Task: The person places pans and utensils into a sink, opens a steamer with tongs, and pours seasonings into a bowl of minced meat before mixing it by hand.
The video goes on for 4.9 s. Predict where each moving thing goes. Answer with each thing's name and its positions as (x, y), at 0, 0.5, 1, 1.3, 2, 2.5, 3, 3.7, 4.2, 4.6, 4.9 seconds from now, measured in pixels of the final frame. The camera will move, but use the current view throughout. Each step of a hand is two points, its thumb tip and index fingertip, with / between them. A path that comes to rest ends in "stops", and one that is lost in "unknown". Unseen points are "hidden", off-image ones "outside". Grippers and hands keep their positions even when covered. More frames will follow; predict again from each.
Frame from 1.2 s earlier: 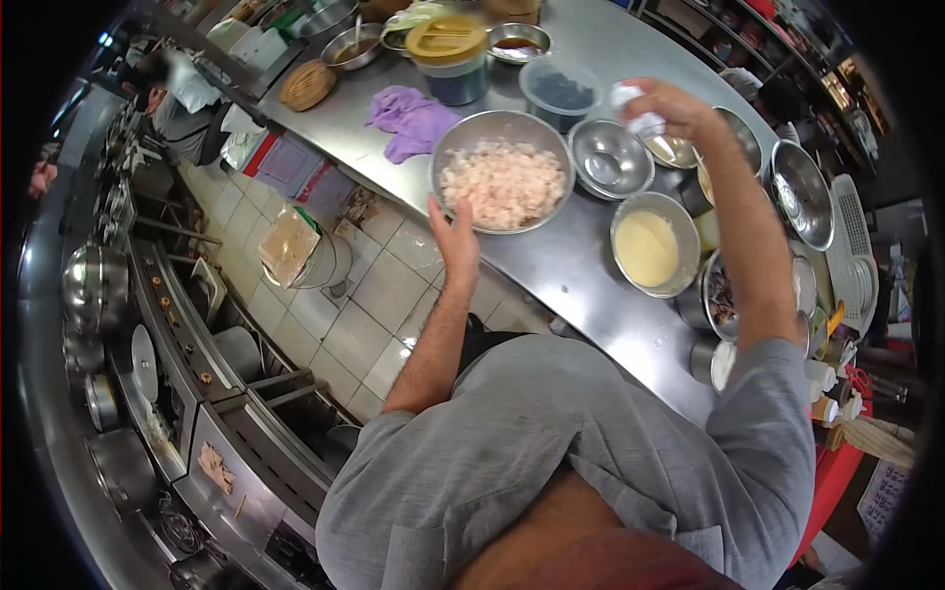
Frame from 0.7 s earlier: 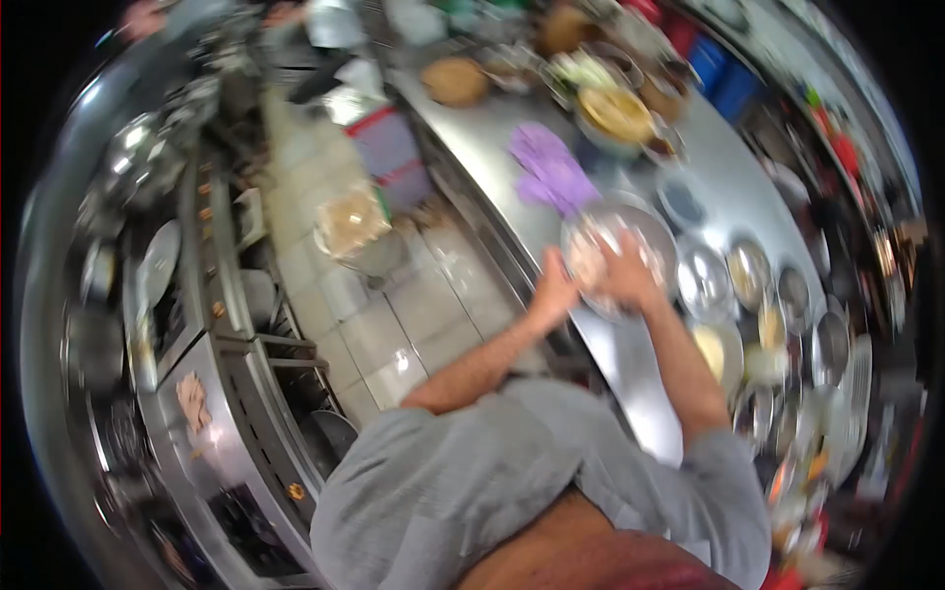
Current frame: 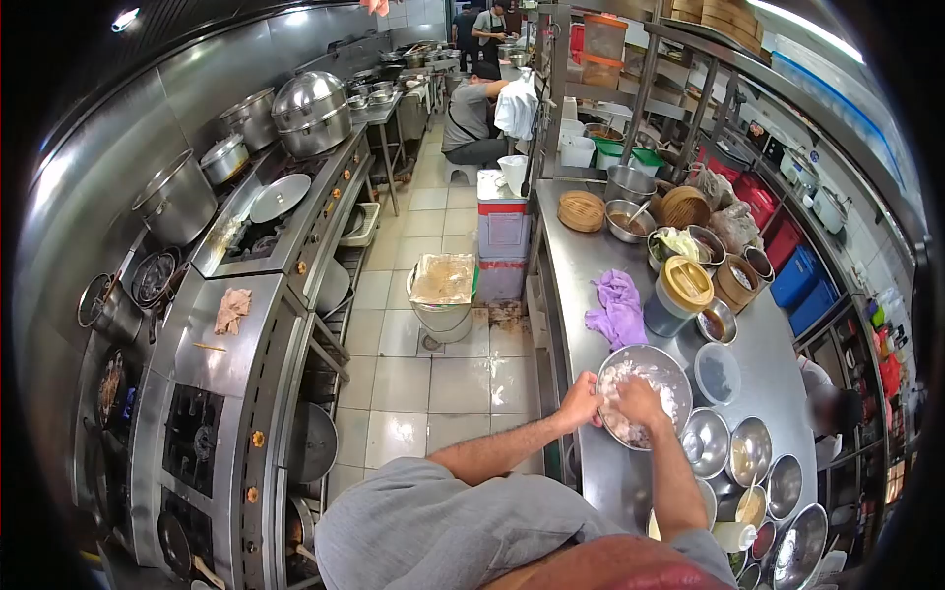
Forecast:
right hand: (614, 405)/(624, 384) (631, 394)/(651, 373) (647, 403)/(662, 380) (615, 388)/(627, 372) (619, 389)/(634, 363) (627, 410)/(635, 388) (600, 388)/(609, 384) (600, 411)/(619, 378) (640, 366)/(645, 370) (621, 423)/(619, 391) (638, 402)/(643, 380)

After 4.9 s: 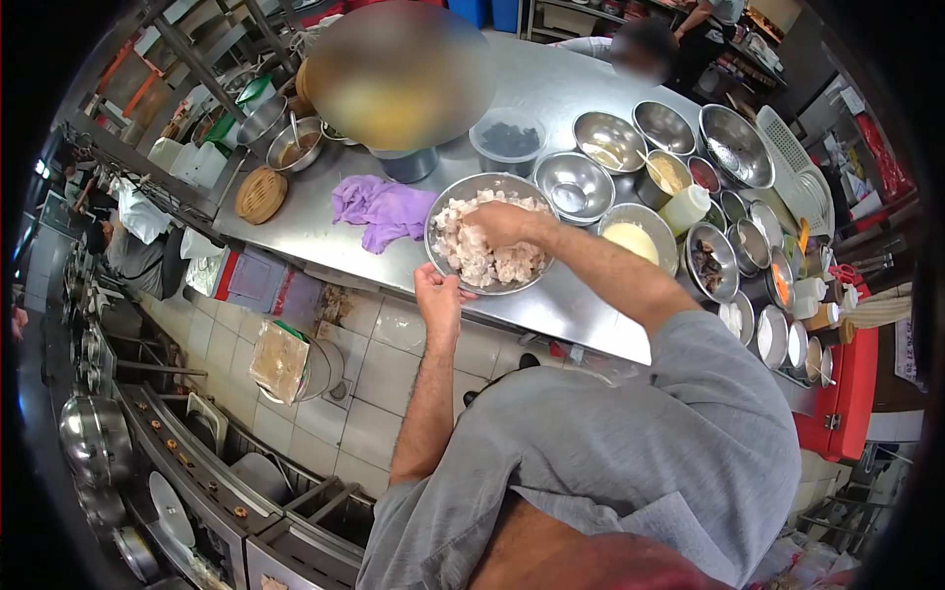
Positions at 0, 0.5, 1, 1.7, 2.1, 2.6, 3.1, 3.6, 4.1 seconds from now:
steel mixing bowl of minced meat: (492, 233) (488, 233) (489, 242) (482, 233) (481, 235) (478, 253) (479, 260) (476, 243) (492, 236)
left hand: (453, 277)/(438, 265) (460, 277)/(443, 267) (450, 281)/(436, 266) (448, 274)/(435, 261) (445, 275)/(431, 261) (458, 282)/(443, 273) (457, 297)/(441, 287) (456, 282)/(439, 276) (464, 287)/(447, 277)
right hand: (488, 241)/(467, 223) (472, 221)/(475, 217) (470, 209)/(467, 210) (489, 248)/(468, 244) (441, 248)/(442, 239) (489, 247)/(488, 213) (498, 266)/(460, 259) (489, 279)/(444, 257) (511, 221)/(477, 193)

